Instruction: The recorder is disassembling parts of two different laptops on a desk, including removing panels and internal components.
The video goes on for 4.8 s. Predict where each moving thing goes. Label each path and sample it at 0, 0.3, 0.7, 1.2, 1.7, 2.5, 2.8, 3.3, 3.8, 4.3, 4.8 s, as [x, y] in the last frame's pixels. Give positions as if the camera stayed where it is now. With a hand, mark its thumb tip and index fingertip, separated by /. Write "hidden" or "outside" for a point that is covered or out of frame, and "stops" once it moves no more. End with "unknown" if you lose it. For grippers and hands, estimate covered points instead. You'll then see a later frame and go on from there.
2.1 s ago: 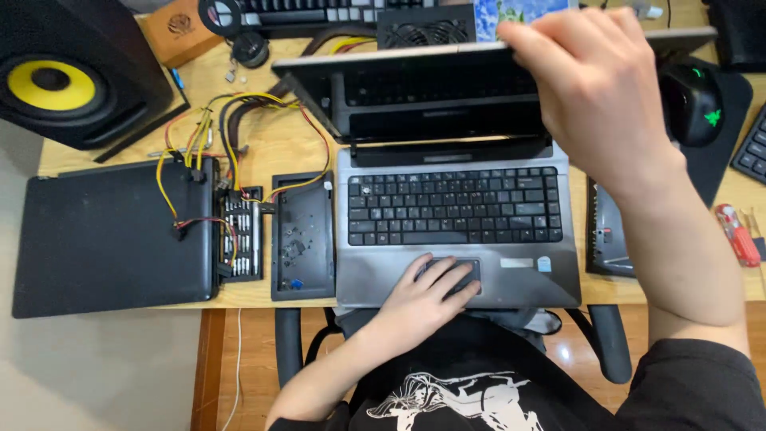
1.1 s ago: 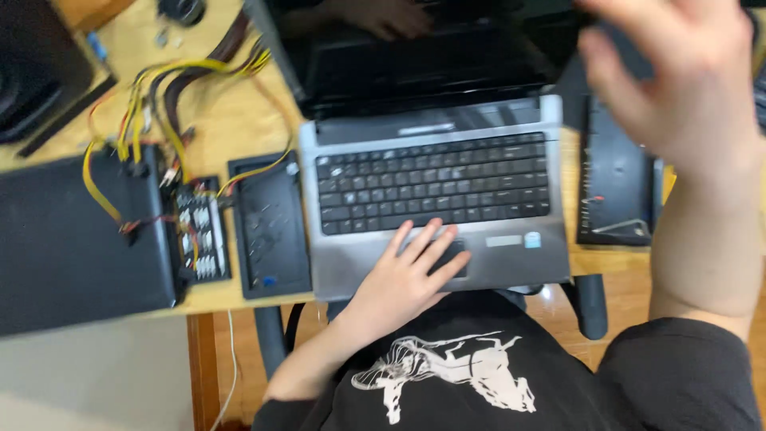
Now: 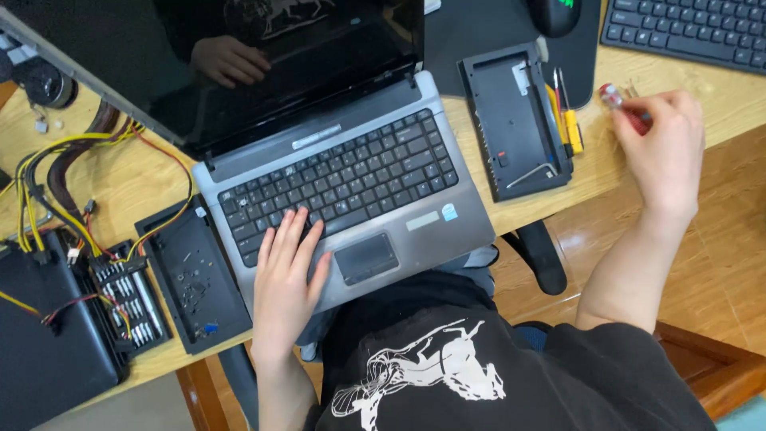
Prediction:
yellow-handled screwdriver: [571, 123] [573, 121] [516, 144] [433, 154] [394, 146] hidden hidden [356, 148] [305, 169] hidden hidden
left hand: [327, 256]/[318, 225] [329, 258]/[317, 228] [335, 256]/[322, 222] [395, 238]/[369, 196] [389, 234]/[371, 196] [345, 190]/[339, 158] [335, 186]/[332, 154] [344, 202]/[330, 166] [348, 213]/[328, 175] [308, 235]/[280, 203] [305, 235]/[278, 208]
right hand: [620, 123]/[624, 115] [573, 128]/[585, 123] [510, 141]/[512, 130] [433, 161]/[418, 137] [410, 164]/[397, 143] [400, 157]/[389, 129] [402, 154]/[386, 134] [385, 162]/[367, 144] [338, 178]/[316, 162] [254, 204]/[233, 192] [262, 208]/[226, 189]

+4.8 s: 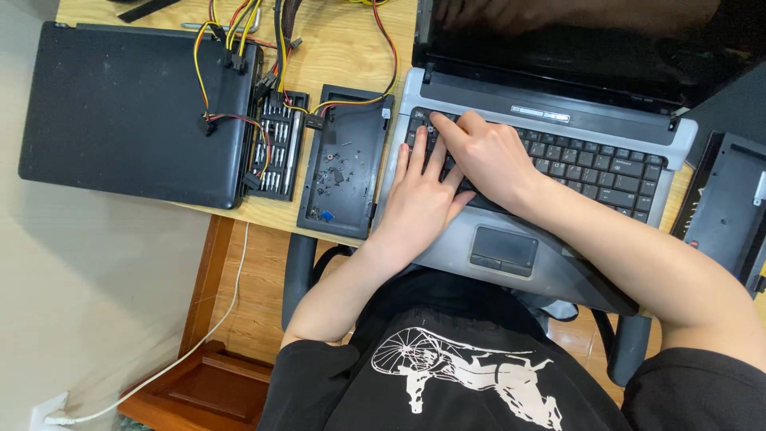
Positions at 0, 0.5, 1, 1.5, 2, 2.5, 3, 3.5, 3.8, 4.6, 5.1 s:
yellow-handled screwdriver: hidden hidden [621, 155] [683, 145] [668, 155] [691, 152] [696, 160] [697, 165] [695, 166] [696, 170] [683, 148]
left hand: [470, 196]/[464, 157] [470, 197]/[467, 158] [468, 186]/[473, 138] [483, 122]/[498, 72] [491, 122]/[502, 68] [490, 115]/[507, 65] [497, 122]/[514, 65] [424, 59]/[412, 63] [436, 62]/[418, 65] [446, 96]/[435, 90] [442, 117]/[445, 97]
right hand: [452, 149]/[439, 112] [451, 142]/[441, 112] [608, 162]/[611, 142] [666, 142]/[694, 107] [655, 144]/[692, 106] [656, 149]/[699, 106] [657, 155]/[698, 110] [657, 159]/[695, 116] [654, 158]/[695, 114] [659, 154]/[683, 137] [656, 145]/[675, 132]

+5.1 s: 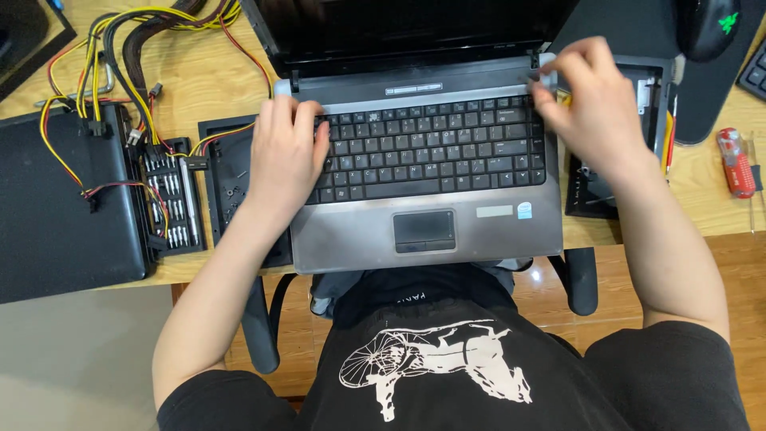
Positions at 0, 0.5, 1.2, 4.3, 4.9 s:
yellow-handled screwdriver: [558, 91] [568, 74] [566, 78] [734, 21] [721, 27]
left hand: [324, 129]/[318, 109] [328, 120]/[316, 70] [324, 110]/[310, 67] [364, 101]/[353, 101] [374, 109]/[365, 73]
right hand: [533, 95]/[546, 77] [529, 97]/[554, 55] [526, 99]/[549, 48] [687, 36]/[667, 39] [672, 47]/[662, 56]

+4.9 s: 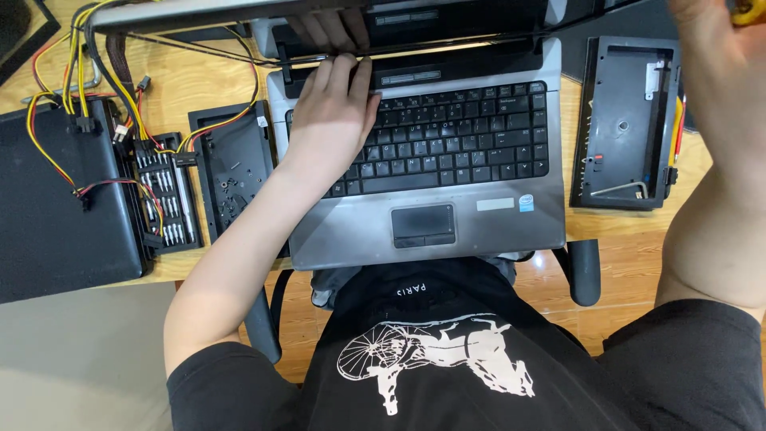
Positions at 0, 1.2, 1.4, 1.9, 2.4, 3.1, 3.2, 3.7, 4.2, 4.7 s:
silver HP laptop: [419, 132] [428, 158] [428, 158] [422, 147] [435, 162] [566, 197] [532, 134] [403, 174] [445, 184] [446, 167]
yellow-handled screwdriver: [747, 10] [558, 271] [600, 266] [587, 240] [609, 255] outside outside [655, 244] [606, 126] [697, 148]
black laptop battery: hidden hidden hidden hidden hidden hidden hidden [437, 59] [443, 93] [434, 78]
left hand: [374, 98]/[364, 60] [401, 276]/[411, 230] [394, 263]/[409, 228] [441, 238]/[469, 210] [456, 252]/[479, 230] [495, 303]/[512, 247] [463, 293]/[444, 230] [362, 270]/[333, 246] [398, 277]/[415, 278] [428, 280]/[443, 301]
right hand: [693, 32]/[681, 41] [546, 267]/[553, 226] [574, 245]/[574, 239] [554, 237]/[537, 249] [549, 227]/[536, 250] [585, 245]/[576, 220] [527, 183]/[525, 168] [560, 134]/[568, 99] [581, 94]/[579, 68] [588, 61]/[589, 25]

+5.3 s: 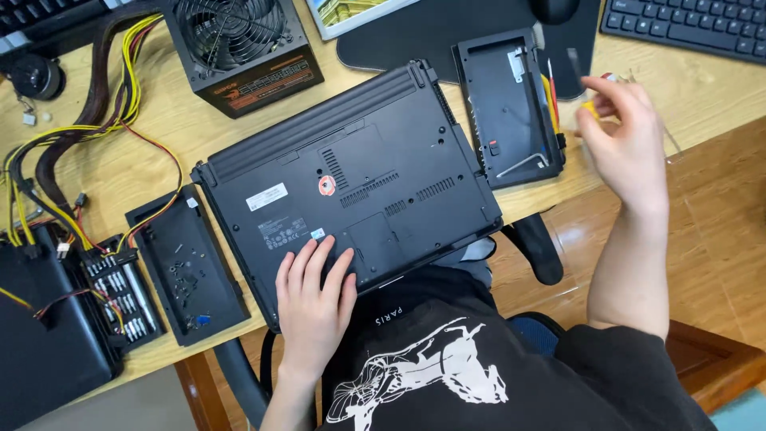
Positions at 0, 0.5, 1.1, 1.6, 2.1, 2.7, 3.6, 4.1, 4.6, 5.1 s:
yellow-handled screwdriver: [588, 108] [551, 104] [508, 120] stops
black laptop battery: [311, 126] [311, 126] [311, 126] [311, 126] [311, 126] [311, 126] [311, 126] [307, 120] [279, 103] [347, 234]
black plastic tray with hex key: [510, 110] [510, 110] [510, 110] [514, 87] [526, 99] stops
red pen: [554, 96] [554, 96] [547, 72] [535, 76] [525, 80] stops
yellow-handled brush: [547, 93] [547, 93] [547, 93] [555, 55] [580, 81] [580, 76] [558, 92] stops
left hand: [352, 276]/[346, 250] [351, 273]/[346, 247] [346, 274]/[342, 250] [347, 274]/[343, 249] [347, 274]/[342, 249] [347, 279]/[342, 254] [246, 164]/[228, 127] [286, 152]/[267, 125] [264, 136]/[238, 106] [284, 252]/[284, 218]
right hand: [582, 109]/[588, 80] [542, 116]/[547, 98] [494, 129]/[522, 84] [510, 121]/[520, 84] [498, 127]/[526, 84] [581, 94]/[591, 78] [356, 126]/[342, 84] [341, 131]/[338, 90] [322, 119]/[312, 79] [433, 219]/[391, 185]

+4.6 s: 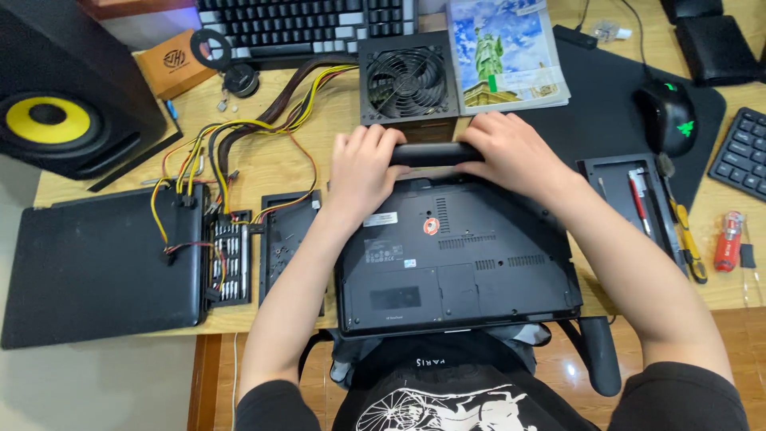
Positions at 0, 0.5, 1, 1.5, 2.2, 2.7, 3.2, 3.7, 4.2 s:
black laptop battery: [433, 154] [465, 273] [433, 282] [187, 282] [239, 157] [255, 120] [269, 122] stops
left hand: [407, 175]/[400, 147] [403, 271]/[418, 242] [398, 299]/[407, 254] [214, 300]/[174, 287] [256, 171]/[236, 141] [248, 134]/[247, 111] [404, 311]/[398, 254] [434, 333]/[449, 286] [418, 234]/[412, 194]
right hand: [459, 176]/[463, 144] [535, 288]/[512, 245] [518, 285]/[521, 237] [501, 267]/[500, 247] [480, 257]/[474, 234] [491, 268]/[484, 244] [513, 261]/[512, 229] [538, 264]/[536, 228] [508, 229]/[502, 196]

